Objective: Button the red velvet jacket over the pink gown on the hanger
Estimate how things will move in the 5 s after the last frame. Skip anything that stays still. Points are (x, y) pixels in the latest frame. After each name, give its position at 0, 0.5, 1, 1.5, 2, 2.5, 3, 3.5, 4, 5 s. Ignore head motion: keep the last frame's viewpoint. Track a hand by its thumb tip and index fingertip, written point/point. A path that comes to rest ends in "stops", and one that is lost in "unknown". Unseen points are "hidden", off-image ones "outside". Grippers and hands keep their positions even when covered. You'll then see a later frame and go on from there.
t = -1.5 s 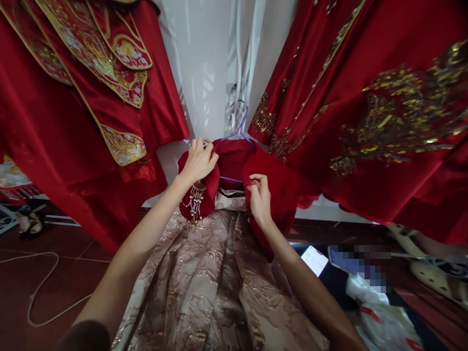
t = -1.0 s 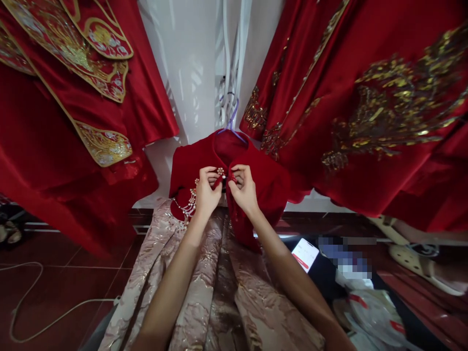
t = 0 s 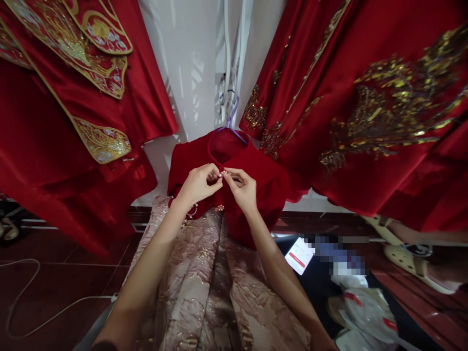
left hand: (222, 181)/(220, 179) (218, 181)/(218, 179) (221, 181)/(225, 179) (225, 178)/(228, 179) (193, 198)/(205, 201) (206, 204)/(207, 201) (207, 200)/(201, 190) (200, 194)/(194, 185) (201, 190)/(197, 182) (199, 188)/(196, 182)
right hand: (226, 176)/(225, 170) (223, 179)/(223, 169) (221, 185)/(226, 166) (249, 202)/(246, 198) (209, 235)/(202, 212) (213, 215)/(217, 198) (218, 210)/(215, 201) (218, 207)/(217, 203) (206, 184)/(206, 181) (203, 184)/(202, 181)

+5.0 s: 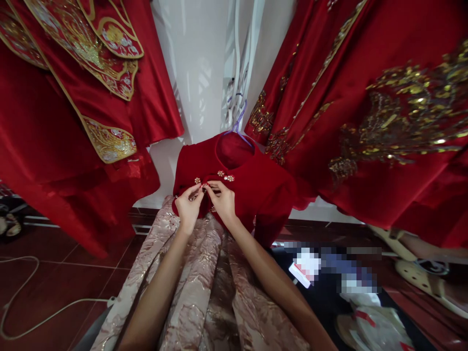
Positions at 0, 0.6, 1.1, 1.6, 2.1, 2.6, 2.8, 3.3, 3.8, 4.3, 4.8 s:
left hand: (203, 191)/(201, 185) (205, 204)/(201, 196) (215, 217)/(209, 201) (195, 208)/(170, 196) (197, 204)/(192, 191) (195, 222)/(193, 215) (196, 220)/(191, 212) (200, 220)/(199, 218) (205, 224)/(202, 218) (204, 224)/(205, 220) (203, 224)/(199, 218)
right hand: (207, 187)/(207, 184) (216, 203)/(211, 197) (224, 218)/(223, 214) (226, 215)/(226, 214) (223, 218)/(222, 216) (221, 222)/(223, 219) (226, 221)/(228, 217) (228, 221)/(229, 219) (209, 216)/(209, 216) (210, 219)/(209, 218) (235, 202)/(235, 201)

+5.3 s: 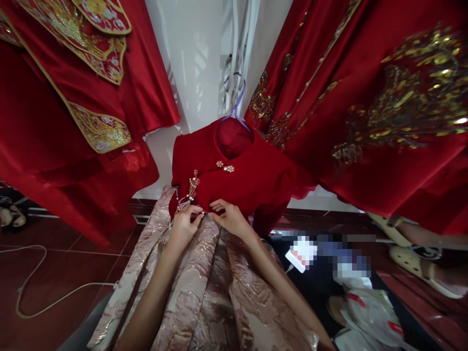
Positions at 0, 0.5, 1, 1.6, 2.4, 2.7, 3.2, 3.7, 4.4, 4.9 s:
red velvet jacket: (232, 173) (232, 173) (231, 174) (233, 174) (237, 175) (238, 175) (238, 175) (239, 172) (234, 161) (233, 154)
left hand: (203, 215)/(203, 212) (204, 213)/(203, 212) (205, 212)/(204, 212) (199, 181)/(202, 179) (229, 171)/(230, 164) (230, 170)/(229, 167) (231, 171)/(231, 171) (232, 167)/(232, 171) (201, 160)/(197, 132) (182, 147)/(181, 131)
right hand: (210, 215)/(209, 207) (208, 212)/(208, 211) (209, 211)/(210, 210) (220, 217)/(220, 215) (244, 229)/(244, 228) (249, 230)/(248, 227) (246, 226)/(242, 222) (245, 193)/(241, 188) (234, 165)/(258, 159) (264, 173)/(275, 159)

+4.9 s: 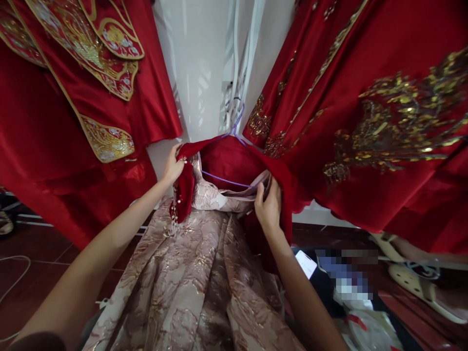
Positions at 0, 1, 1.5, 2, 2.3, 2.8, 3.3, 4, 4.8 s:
red velvet jacket: (233, 171) (195, 204) (174, 222) stops
purple hanger: (233, 137) (233, 137) (235, 148) stops
right hand: (261, 187)/(270, 174) (283, 166)/(283, 173) (278, 164)/(275, 167) (291, 170)/(290, 171) unknown

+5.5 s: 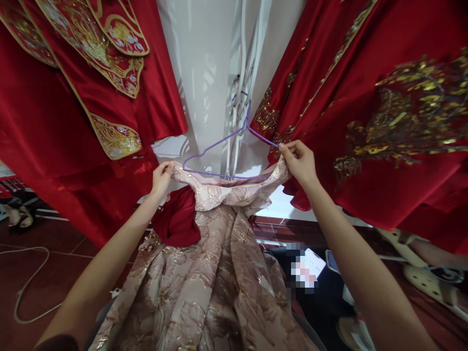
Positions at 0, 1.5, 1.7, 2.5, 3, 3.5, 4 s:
red velvet jacket: (178, 217) (204, 170) (220, 181) (218, 170) (237, 174) (233, 178) (238, 179)
pink brocade gown: (213, 270) (219, 274) (218, 276) (212, 282) stops
purple hanger: (243, 141) (244, 138) (244, 140) (241, 129) stops
left hand: (173, 165)/(176, 165) (210, 124)/(205, 132) (231, 138)/(225, 139) (214, 149)/(209, 151) (218, 152)/(214, 153) (211, 158)/(209, 151) (235, 188)/(237, 175)
right hand: (280, 146)/(282, 152) (278, 151)/(279, 160) (279, 151)/(280, 162) (255, 151)/(264, 153) (283, 164)/(290, 166) (237, 171)/(240, 171) (242, 165)/(242, 173)

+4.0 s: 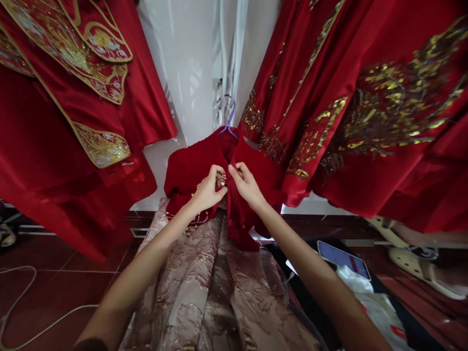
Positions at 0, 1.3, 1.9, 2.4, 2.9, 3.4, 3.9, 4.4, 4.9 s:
left hand: (226, 188)/(228, 175) (225, 189)/(227, 188) (228, 188)/(232, 184) (234, 196)/(235, 183) (197, 204)/(195, 195) (203, 199)/(201, 192) (201, 197)/(201, 189) (200, 194)/(201, 191) (218, 217)/(211, 209)
right hand: (230, 165)/(231, 172) (230, 187)/(230, 178) (230, 189)/(232, 169) (258, 192)/(260, 191) (241, 228)/(239, 212) (204, 195)/(210, 191) (206, 192)/(206, 190) (208, 190)/(206, 187) (227, 214)/(226, 208)

